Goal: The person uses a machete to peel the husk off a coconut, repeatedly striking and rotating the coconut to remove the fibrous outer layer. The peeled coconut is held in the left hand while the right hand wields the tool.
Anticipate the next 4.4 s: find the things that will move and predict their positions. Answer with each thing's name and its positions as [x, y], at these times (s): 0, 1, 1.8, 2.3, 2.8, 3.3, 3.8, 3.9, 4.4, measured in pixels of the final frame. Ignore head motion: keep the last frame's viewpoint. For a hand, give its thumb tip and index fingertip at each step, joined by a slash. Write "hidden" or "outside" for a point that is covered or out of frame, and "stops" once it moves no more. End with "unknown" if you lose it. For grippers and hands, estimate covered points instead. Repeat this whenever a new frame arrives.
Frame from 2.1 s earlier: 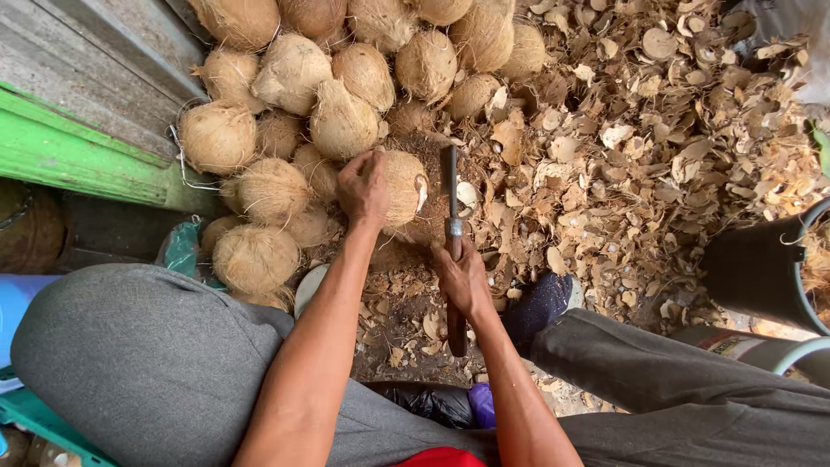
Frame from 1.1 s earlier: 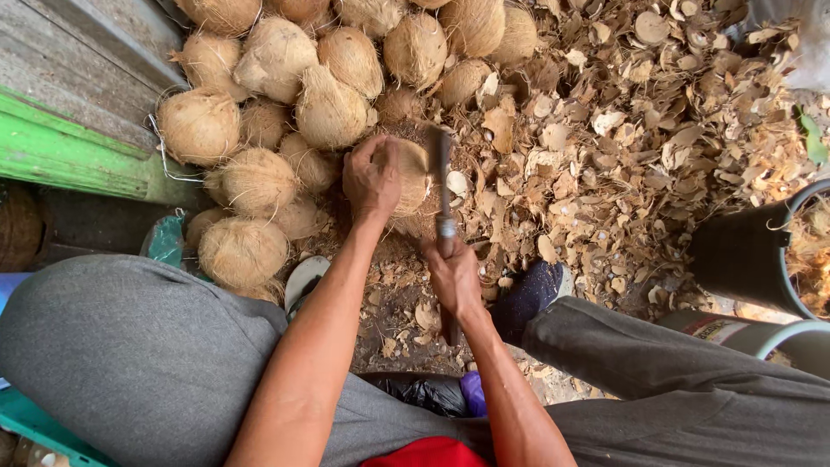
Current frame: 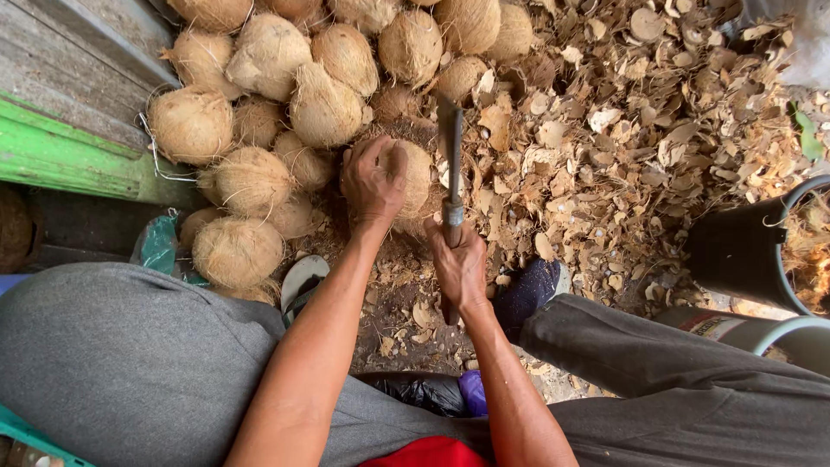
wood-handled machete: [453, 208] [458, 220] [447, 227] [461, 214] [458, 221] [481, 221] [450, 226] [449, 217] [474, 214]
left hand: [401, 152]/[391, 150] [380, 133]/[380, 161] [381, 135]/[385, 152] [389, 143]/[389, 167] [389, 140]/[393, 148] [387, 143]/[389, 153] [391, 141]/[390, 155] [391, 143]/[389, 157] [397, 142]/[382, 143]

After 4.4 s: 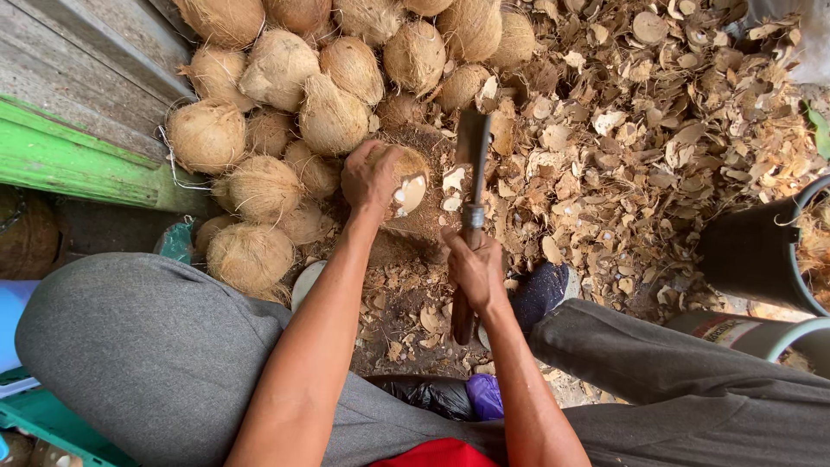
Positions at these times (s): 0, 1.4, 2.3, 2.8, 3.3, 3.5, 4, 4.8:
wood-handled machete: [473, 213] [445, 225] [465, 224] [457, 218] [472, 211] [437, 231] [456, 224] [441, 230]
right hand: [448, 231]/[460, 255] [431, 241]/[439, 253] [437, 235]/[435, 254] [437, 230]/[444, 253] [439, 225]/[444, 252] [421, 248]/[428, 264] [430, 235]/[441, 261] [427, 250]/[433, 264]

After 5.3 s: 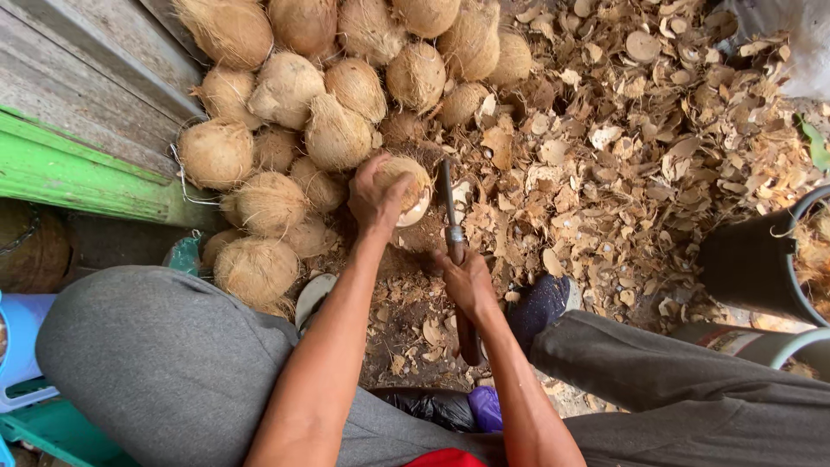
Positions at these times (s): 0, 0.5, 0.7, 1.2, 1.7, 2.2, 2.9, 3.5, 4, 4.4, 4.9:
wood-handled machete: [454, 233] [457, 230] [468, 228] [443, 238] [449, 233] [463, 224] [493, 207] [462, 234] [480, 225] [480, 228] [454, 237]
left hand: [407, 165]/[386, 154] [402, 156]/[389, 156] [402, 157]/[390, 158] [402, 157]/[390, 158] [406, 161]/[383, 163] [410, 175]/[380, 157] [409, 155]/[395, 153] [398, 155]/[386, 154] [411, 145]/[402, 162] [409, 149]/[403, 163] [404, 148]/[395, 166]
right hand: [437, 249]/[441, 268] [437, 238]/[446, 263] [440, 237]/[443, 259] [429, 246]/[443, 268] [434, 250]/[443, 270] [450, 243]/[455, 262] [464, 224]/[466, 249] [450, 240]/[455, 265] [452, 231]/[463, 259] [449, 235]/[457, 258] [445, 247]/[448, 263]

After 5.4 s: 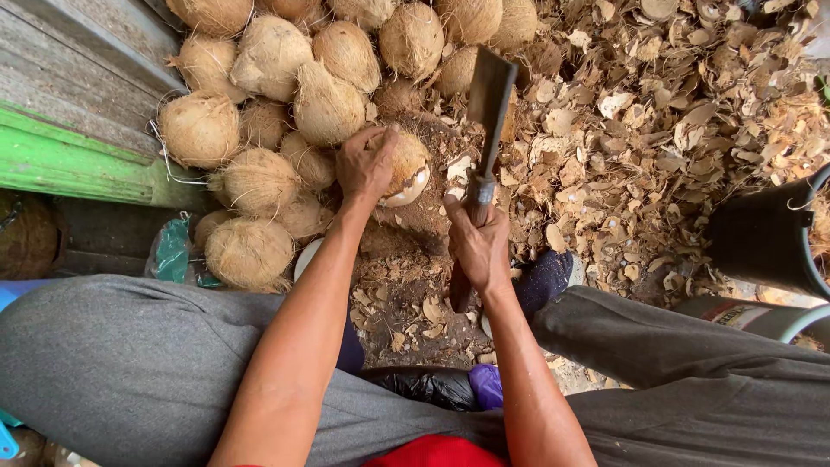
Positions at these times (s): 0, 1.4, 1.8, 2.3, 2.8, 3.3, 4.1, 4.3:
wood-handled machete: [482, 185] [456, 201] [450, 207] [437, 225] [438, 217] [471, 196] [474, 189] [440, 198]
partly peeled coconut: [394, 169] [392, 174] [393, 173] [385, 184] [388, 171] stops
left hand: [391, 129]/[386, 141] [396, 155]/[379, 138] [385, 142]/[379, 142] [387, 144]/[378, 141] [379, 138]/[375, 143] [379, 130]/[378, 144] [382, 136]/[379, 142] [382, 138]/[377, 140]
right hand: [446, 208]/[458, 236] [438, 225]/[446, 244] [430, 222]/[445, 247] [427, 237]/[434, 256] [425, 231]/[431, 246] [441, 216]/[451, 241] [436, 216]/[445, 242] [421, 220]/[435, 244]

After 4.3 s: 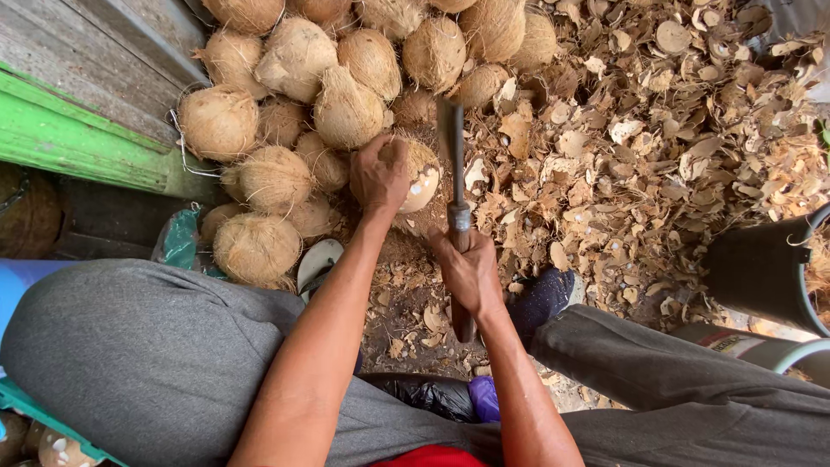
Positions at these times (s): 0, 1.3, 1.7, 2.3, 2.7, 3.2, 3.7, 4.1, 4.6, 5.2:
wood-handled machete: [459, 210] [453, 219] [454, 220] [466, 214] [451, 232] [476, 206] [480, 206] [457, 228] [458, 226] [479, 221]

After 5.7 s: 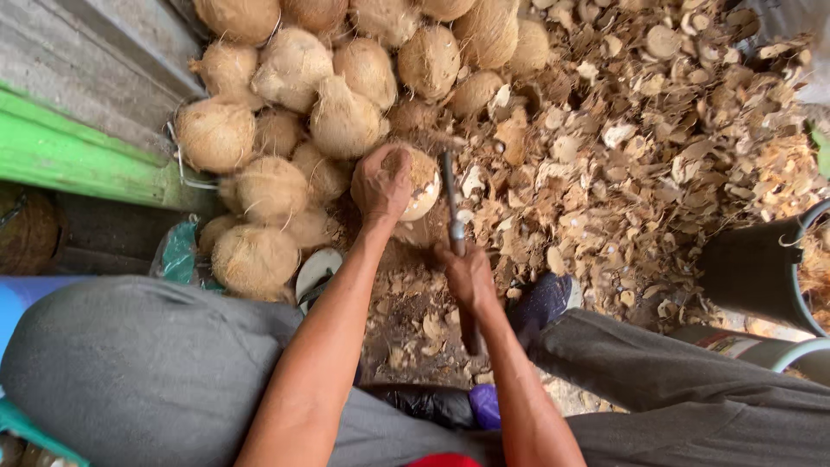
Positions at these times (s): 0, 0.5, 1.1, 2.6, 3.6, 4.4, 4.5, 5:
wood-handled machete: [456, 228] [495, 219] [469, 223] [499, 208] [445, 216] [498, 209] [463, 221] [453, 231]
right hand: [440, 247]/[448, 267] [458, 228]/[462, 255] [447, 236]/[456, 259] [470, 228]/[476, 248] [437, 230]/[444, 253] [463, 228]/[470, 249] [451, 230]/[461, 256] [435, 238]/[447, 263]

